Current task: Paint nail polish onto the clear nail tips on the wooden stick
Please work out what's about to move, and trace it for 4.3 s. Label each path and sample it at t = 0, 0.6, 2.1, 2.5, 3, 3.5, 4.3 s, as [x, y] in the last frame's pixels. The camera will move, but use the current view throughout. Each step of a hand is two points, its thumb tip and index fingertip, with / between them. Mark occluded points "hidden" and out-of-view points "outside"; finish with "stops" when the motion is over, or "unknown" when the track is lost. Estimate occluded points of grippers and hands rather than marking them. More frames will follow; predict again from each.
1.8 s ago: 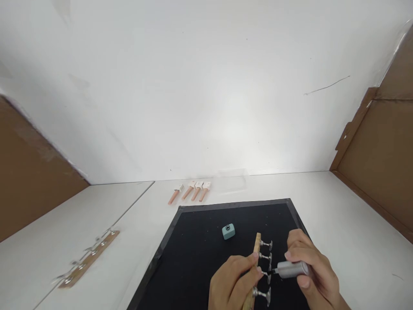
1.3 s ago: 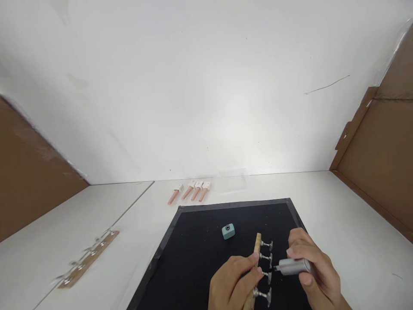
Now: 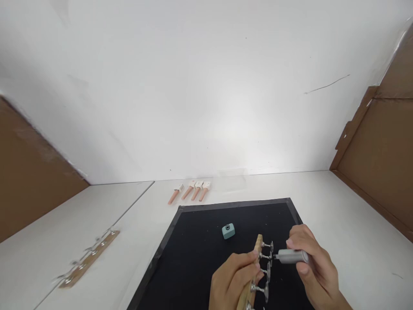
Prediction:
wooden stick with clear nail tips: [252, 273] [249, 274] [250, 271] [249, 271] [249, 268] [246, 264] [252, 263]
silver nail polish brush cap: [291, 256] [288, 263] [286, 267] [286, 257] [286, 270] [289, 265] [284, 262]
left hand: [257, 272]/[260, 271] [256, 271]/[256, 266] [255, 271]/[257, 265] [254, 270]/[256, 263] [253, 269]/[255, 261] [254, 267]/[251, 258] [257, 273]/[252, 259]
right hand: [302, 264]/[285, 247] [299, 272]/[282, 253] [297, 282]/[276, 256] [296, 270]/[285, 250] [299, 287]/[273, 253] [304, 283]/[286, 249] [296, 280]/[276, 254]

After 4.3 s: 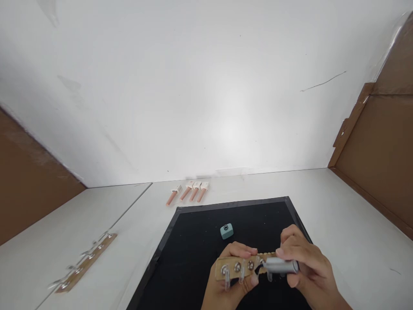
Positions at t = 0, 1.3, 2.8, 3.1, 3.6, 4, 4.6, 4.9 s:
wooden stick with clear nail tips: [248, 265] [254, 281] [255, 280] [252, 283] [254, 280] [250, 286] stops
silver nail polish brush cap: [279, 265] [285, 270] [283, 269] [287, 266] [282, 268] [288, 263] [282, 268] [286, 263]
left hand: [254, 275]/[249, 261] [257, 303]/[265, 273] [256, 302]/[263, 275] [253, 305]/[261, 276] [255, 303]/[261, 275] [251, 309]/[259, 278] stops
right hand: [292, 284]/[271, 256] [299, 285]/[283, 266] [298, 278]/[281, 263] [297, 267]/[284, 263] [296, 282]/[279, 262] [297, 263]/[286, 259] [296, 278]/[277, 260] [296, 264]/[283, 260]

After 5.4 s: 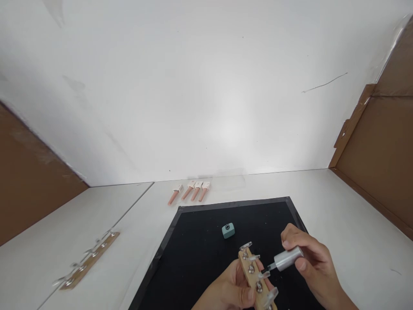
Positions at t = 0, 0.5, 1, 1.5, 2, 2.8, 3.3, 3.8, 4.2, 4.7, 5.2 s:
wooden stick with clear nail tips: [256, 281] [255, 280] [256, 279] [253, 270] [249, 259] [242, 263] [234, 272] [239, 269] [235, 260] [239, 261] [242, 263]
silver nail polish brush cap: [286, 259] [287, 259] [285, 262] [298, 235] [296, 223] [294, 244] [297, 252] [289, 256] [293, 254] [290, 258] [285, 262]
left hand: [257, 302]/[262, 271] [257, 298]/[262, 271] [256, 299]/[264, 274] [251, 258]/[259, 251] [245, 242]/[252, 246] [249, 269]/[238, 250] [255, 267]/[240, 263] [258, 260]/[247, 260] [253, 258]/[245, 254] [257, 264]/[248, 258] [262, 265]/[251, 261]
right hand: [299, 260]/[283, 250] [303, 261]/[285, 251] [298, 267]/[282, 258] [310, 231]/[297, 229] [309, 217]/[300, 219] [307, 243]/[295, 246] [299, 253]/[295, 253] [293, 259]/[284, 257] [298, 258]/[285, 253] [297, 269]/[283, 256] [292, 274]/[278, 261]

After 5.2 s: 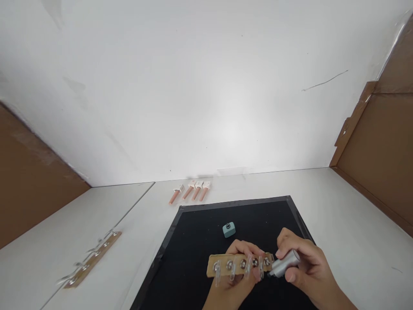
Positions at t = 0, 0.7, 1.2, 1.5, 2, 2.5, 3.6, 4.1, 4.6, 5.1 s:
wooden stick with clear nail tips: [241, 264] [245, 271] [244, 268] [246, 267] [246, 271] [247, 268] [252, 272] [255, 273] [255, 275] [252, 276]
silver nail polish brush cap: [284, 264] [284, 254] [288, 262] [284, 266] [286, 254] [284, 265] [288, 262] [281, 263] [283, 259] [286, 252]
left hand: [260, 267]/[250, 262] [266, 276]/[253, 271] [261, 278]/[254, 266] [266, 272]/[255, 267] [265, 278]/[255, 271] [266, 274]/[256, 268] [264, 284]/[259, 267] [266, 289]/[264, 267] [266, 290]/[263, 272] [262, 292]/[261, 273]
right hand: [290, 277]/[277, 263] [286, 260]/[277, 251] [296, 274]/[281, 261] [287, 280]/[276, 266] [288, 260]/[279, 251] [287, 280]/[276, 264] [287, 262]/[283, 263] [280, 262]/[277, 267] [277, 256]/[278, 264] [284, 250]/[283, 257]

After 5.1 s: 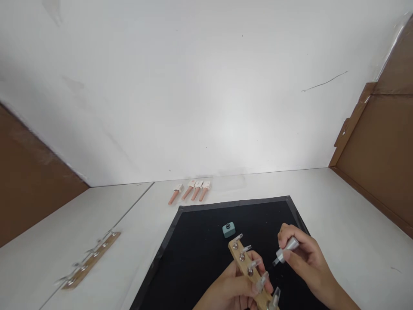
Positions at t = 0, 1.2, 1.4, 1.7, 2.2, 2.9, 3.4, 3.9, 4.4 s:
wooden stick with clear nail tips: [252, 273] [251, 269] [251, 269] [250, 271] [249, 273] [238, 274] [244, 276] [243, 281] [239, 282]
silver nail polish brush cap: [286, 250] [282, 258] [283, 256] [283, 254] [288, 247] [289, 266] [287, 274] [285, 269] [289, 254]
left hand: [262, 289]/[261, 270] [260, 281]/[259, 264] [259, 280]/[259, 265] [258, 281]/[259, 265] [257, 285]/[256, 267] [249, 261]/[252, 259] [252, 266]/[256, 264] [255, 270]/[256, 270] [253, 269]/[254, 272]
right hand: [284, 248]/[283, 255] [283, 261]/[280, 267] [282, 257]/[281, 265] [283, 253]/[282, 261] [289, 247]/[286, 253] [290, 261]/[291, 273] [283, 273]/[284, 288] [281, 267]/[286, 278] [292, 252]/[286, 260]

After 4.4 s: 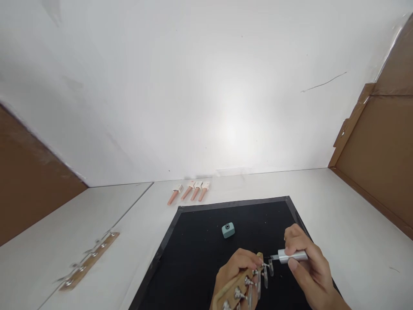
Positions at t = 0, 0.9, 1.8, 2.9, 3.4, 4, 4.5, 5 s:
wooden stick with clear nail tips: [241, 284] [239, 275] [241, 275] [242, 275] [233, 258] [222, 245] [195, 231] [206, 230]
silver nail polish brush cap: [291, 256] [289, 259] [289, 263] [286, 256] [289, 236] [290, 230] [287, 230] [284, 229]
left hand: [255, 270]/[255, 274] [256, 277]/[250, 272] [256, 290]/[251, 272] [258, 291]/[251, 275] [243, 256]/[242, 249] [236, 246]/[233, 231] [203, 223]/[207, 220] [213, 222]/[218, 220]
right hand: [294, 254]/[288, 262] [292, 257]/[287, 266] [293, 261]/[287, 268] [288, 256]/[282, 263] [289, 230]/[285, 236] [290, 223]/[286, 230] [286, 223]/[284, 230] [283, 221]/[281, 229]

